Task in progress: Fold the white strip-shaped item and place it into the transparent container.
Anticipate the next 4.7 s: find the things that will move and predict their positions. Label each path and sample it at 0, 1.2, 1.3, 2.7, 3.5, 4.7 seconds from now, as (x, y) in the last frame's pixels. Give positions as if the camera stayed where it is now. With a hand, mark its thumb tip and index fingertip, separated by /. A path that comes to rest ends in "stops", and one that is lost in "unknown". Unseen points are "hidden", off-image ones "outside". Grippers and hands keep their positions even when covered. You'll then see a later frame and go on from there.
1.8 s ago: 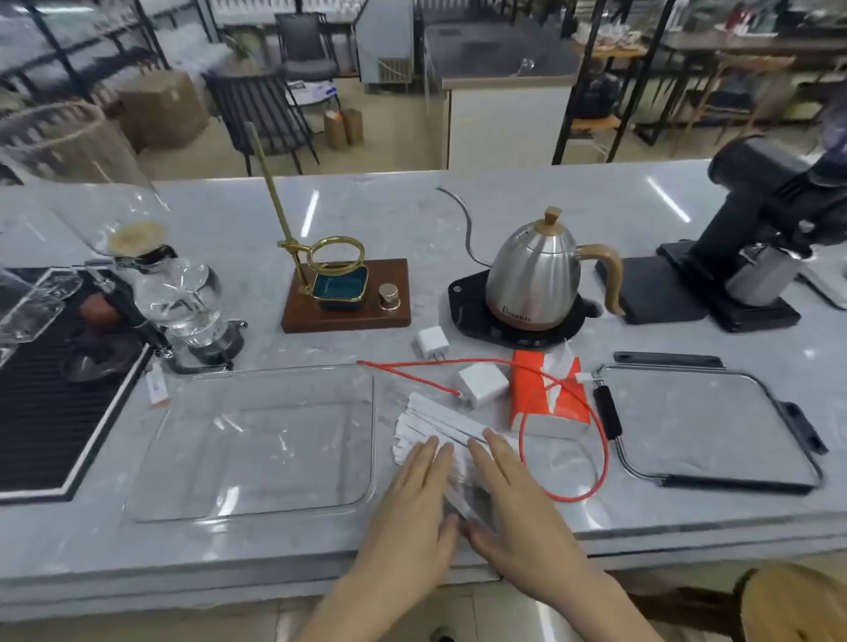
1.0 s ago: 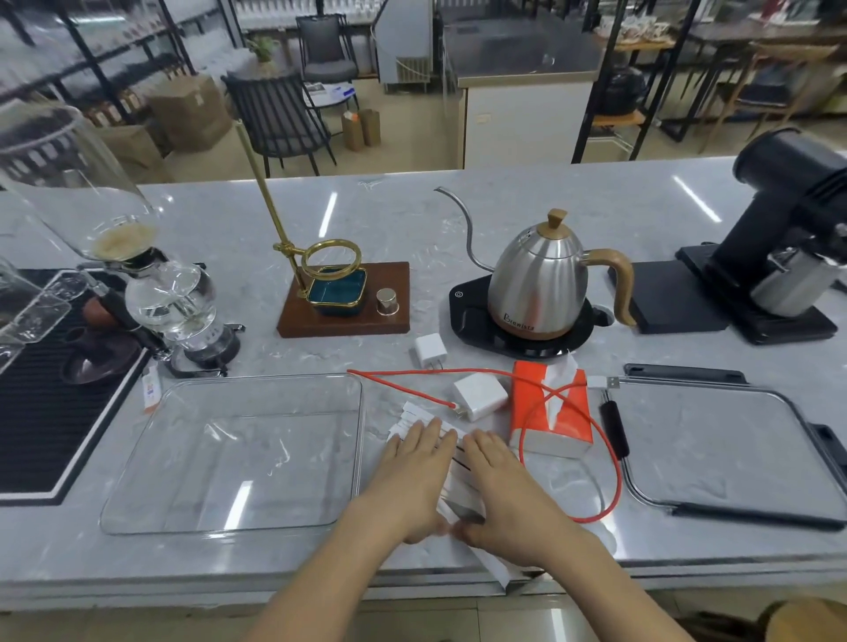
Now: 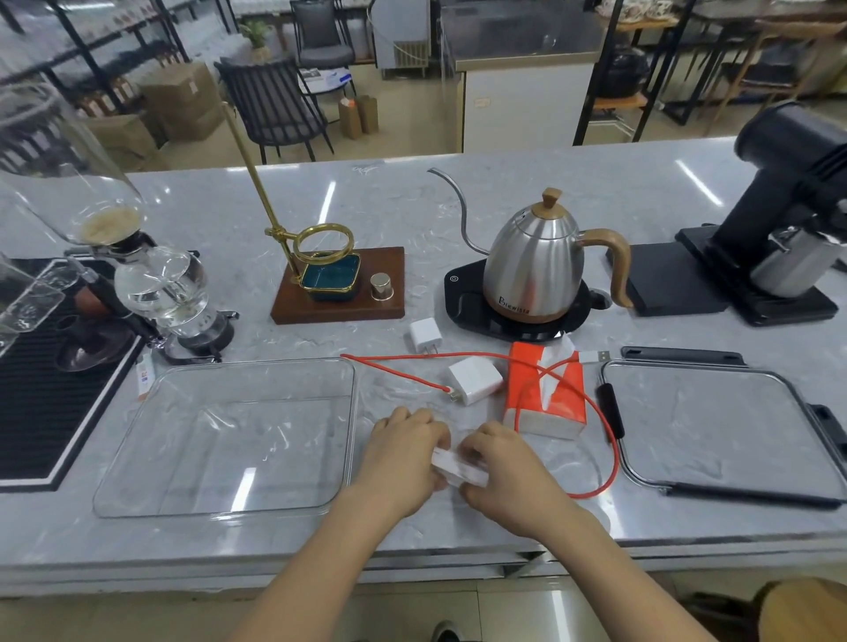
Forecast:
bundle of white paper-wrapped straws: (458, 467) (451, 471) (450, 471) (443, 419) (476, 437) (481, 449)
left hand: (449, 472)/(450, 439) (427, 466)/(432, 456) (425, 464)/(433, 452) (458, 392)/(461, 381) (418, 384)/(443, 370) (414, 454)/(447, 482)
right hand: (462, 478)/(459, 456) (456, 475)/(455, 453) (457, 476)/(452, 454) (418, 442)/(434, 461) (439, 410)/(455, 452) (435, 420)/(456, 465)

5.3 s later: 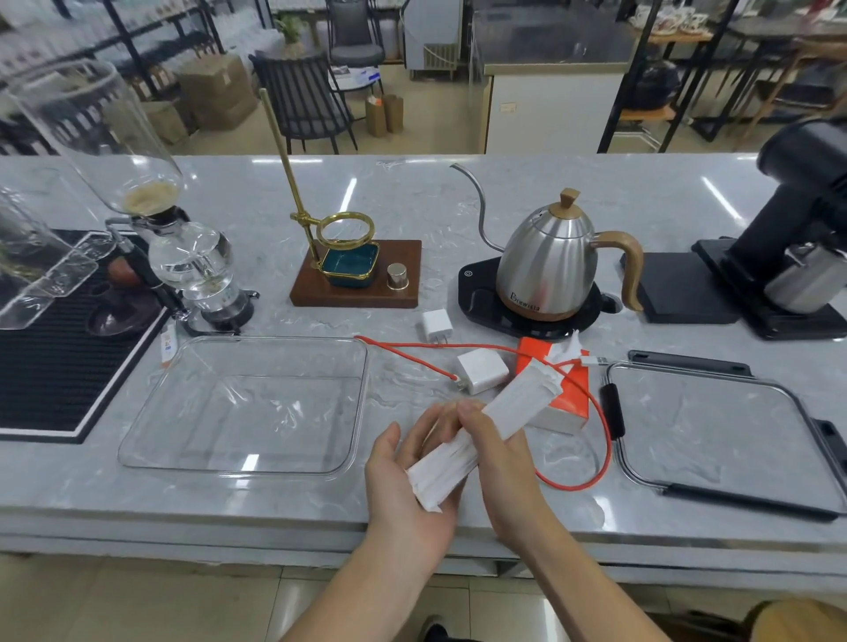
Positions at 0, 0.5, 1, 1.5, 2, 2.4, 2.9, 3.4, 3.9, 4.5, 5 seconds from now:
bundle of white paper-wrapped straws: (484, 433) (516, 423) (516, 413) (476, 411) (297, 401) (188, 381) (215, 384) (234, 397) (238, 411) (233, 458) (230, 468)
left hand: (402, 422)/(445, 408) (437, 426)/(459, 435) (467, 438)/(458, 427) (418, 436)/(414, 428) (223, 414)/(221, 404) (127, 385)/(131, 371) (161, 384)/(184, 359) (199, 406)/(223, 380) (208, 420)/(184, 424) (203, 465)/(187, 449) (210, 454)/(187, 456)
right hand: (459, 409)/(454, 445) (498, 398)/(491, 421) (498, 384)/(486, 410) (464, 386)/(468, 402) (327, 376)/(330, 379) (236, 361)/(226, 363) (264, 370)/(254, 371) (270, 382)/(261, 386) (249, 426)/(255, 412) (250, 468)/(269, 465) (254, 460)/(251, 461)

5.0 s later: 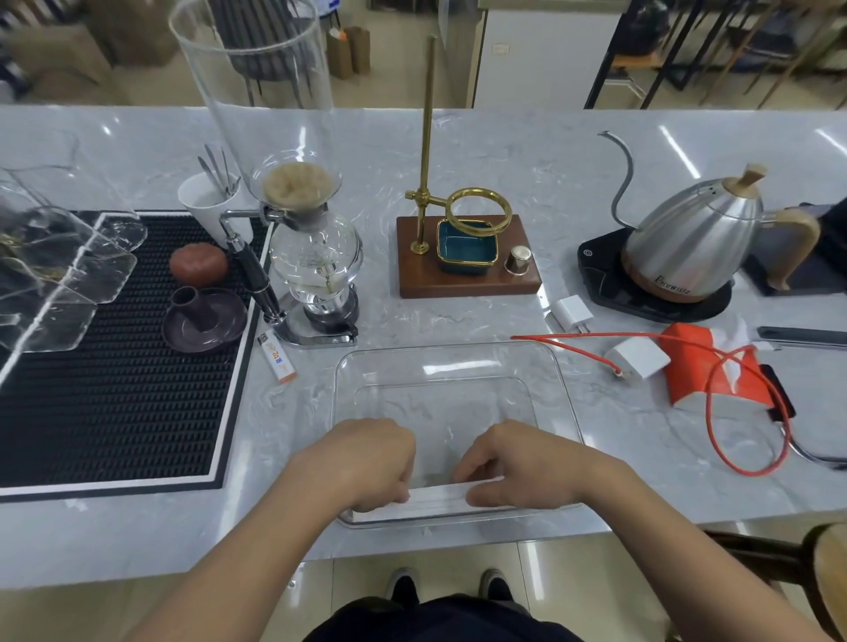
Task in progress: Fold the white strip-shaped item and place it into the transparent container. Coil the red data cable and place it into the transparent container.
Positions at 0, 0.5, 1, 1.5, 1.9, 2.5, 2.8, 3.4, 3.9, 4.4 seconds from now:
bundle of white paper-wrapped straws: (430, 500) (435, 497) (436, 496) (435, 498) (433, 499) (439, 492) (455, 490) stops
red data cable: (705, 360) (705, 360) (705, 360) (705, 360) (705, 360) (705, 360) (705, 360) (703, 355) (676, 349) (710, 370)
left hand: (402, 488)/(381, 494) (407, 490)/(403, 476) (408, 509)/(410, 476) (402, 505)/(404, 482) (402, 511)/(406, 482) (423, 502)/(424, 462) (477, 469)/(468, 441) (568, 353)/(569, 334) (603, 348)/(597, 344) (647, 330)/(662, 327)
right hand: (469, 492)/(455, 490) (470, 493)/(454, 476) (472, 503)/(457, 472) (474, 495)/(464, 481) (475, 494)/(466, 485) (479, 484)/(464, 475) (503, 455)/(492, 455) (633, 378)/(638, 373) (617, 375)/(599, 369) (674, 367)/(673, 362)

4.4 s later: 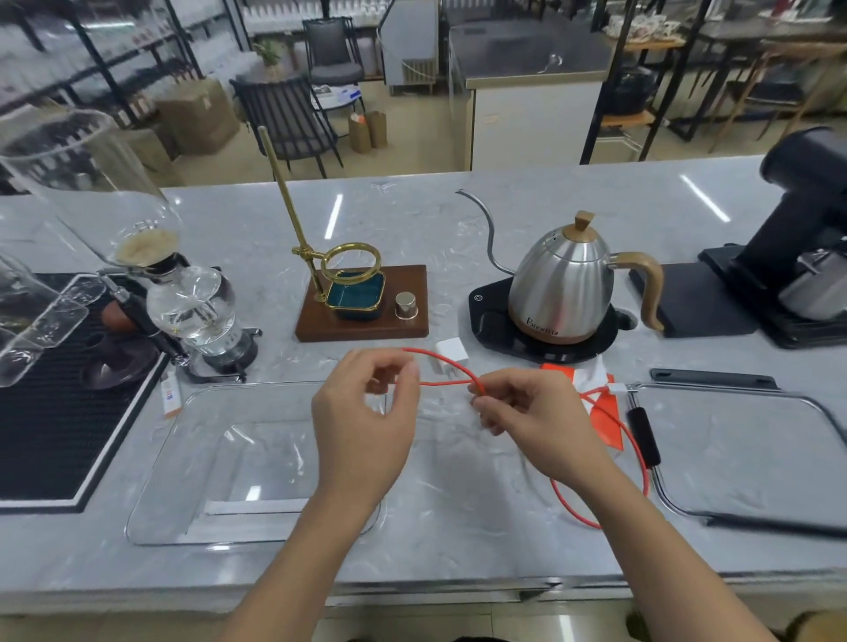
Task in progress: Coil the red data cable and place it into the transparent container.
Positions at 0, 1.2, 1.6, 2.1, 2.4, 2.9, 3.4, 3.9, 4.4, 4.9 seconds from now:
red data cable: (556, 410) (507, 376) (480, 369) (481, 378) (502, 435) (513, 483) (505, 484) (506, 482) (501, 476) (503, 471)
left hand: (406, 363)/(414, 360) (430, 422)/(452, 421) (372, 449)/(375, 444) (321, 412)/(343, 413) (340, 392)/(379, 367) (384, 387)/(411, 353) (468, 420)/(474, 375) (509, 485)/(550, 493) (513, 482)/(527, 515) (504, 472)/(440, 510)
right hand: (482, 403)/(473, 397) (473, 369)/(466, 322) (448, 356)/(432, 356) (479, 382)/(476, 367) (511, 450)/(508, 442) (506, 482)/(491, 476) (498, 523)/(472, 521) (512, 555)/(533, 510) (553, 534)/(587, 487) (622, 498)/(640, 486)

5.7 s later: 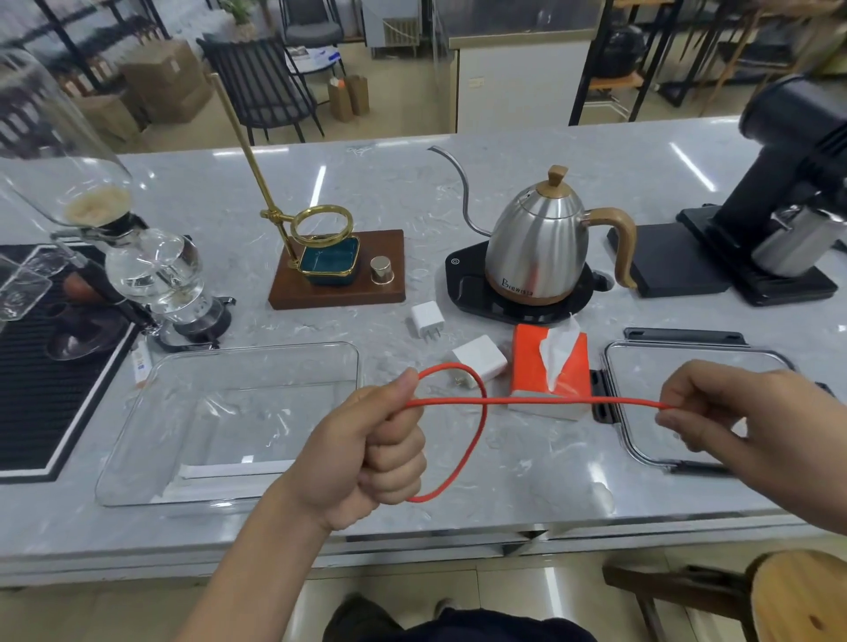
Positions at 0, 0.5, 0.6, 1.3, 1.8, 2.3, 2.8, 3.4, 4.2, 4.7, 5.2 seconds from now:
red data cable: (483, 413) (477, 400) (477, 401) (481, 409) (487, 452) (495, 463) (499, 468) (482, 440) (412, 383) (458, 417) (451, 388)
left hand: (420, 380)/(363, 432) (411, 376)/(372, 432) (410, 377)/(374, 431) (414, 354)/(413, 396) (446, 349)/(491, 352) (520, 404)/(538, 438) (497, 403)/(500, 437) (442, 356)/(466, 390) (404, 361)/(421, 400) (436, 397)/(387, 445) (397, 361)/(367, 424)
right hand: (662, 409)/(670, 416) (684, 363)/(688, 380) (675, 369)/(680, 389) (564, 459)/(586, 476) (505, 483)/(511, 509) (513, 436)/(475, 487) (573, 385)/(511, 449) (548, 469)/(501, 444) (725, 357)/(721, 386) (777, 320)/(785, 325) (792, 315)/(794, 357)

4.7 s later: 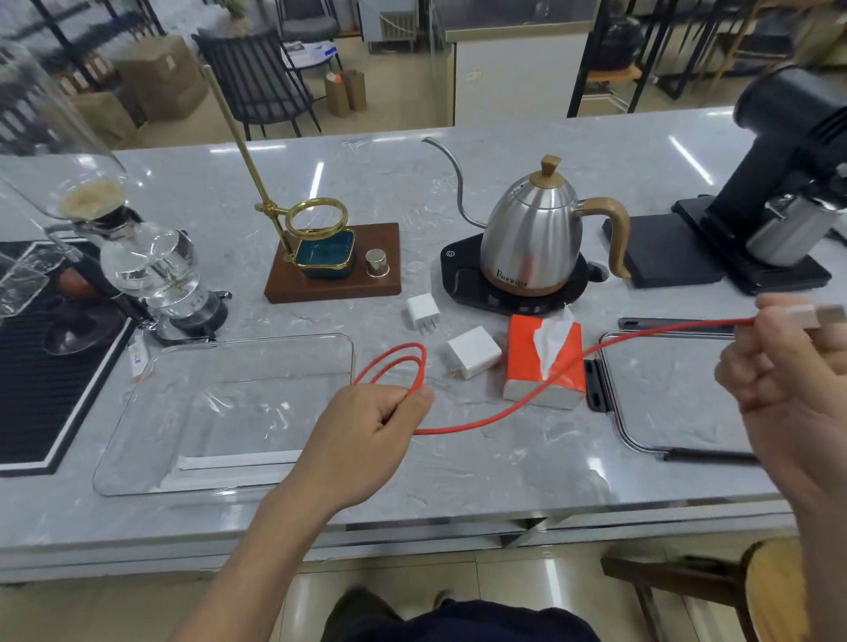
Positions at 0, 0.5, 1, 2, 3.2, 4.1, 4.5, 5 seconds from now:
red data cable: (450, 404) (442, 375) (438, 377) (449, 423) (465, 413) (448, 395) (451, 407) (462, 430)
left hand: (428, 385)/(380, 432) (389, 349)/(359, 411) (384, 345)/(390, 371) (413, 333)/(444, 356) (466, 367)/(520, 397) (391, 340)/(427, 421) (379, 336)/(392, 410) (406, 353)/(434, 410)
right hand: (763, 304)/(770, 308) (779, 299)/(779, 340) (640, 362)/(635, 352) (506, 507)/(499, 502) (450, 469)/(487, 443) (466, 450)/(465, 455) (525, 396)/(521, 378) (518, 388)/(481, 394)

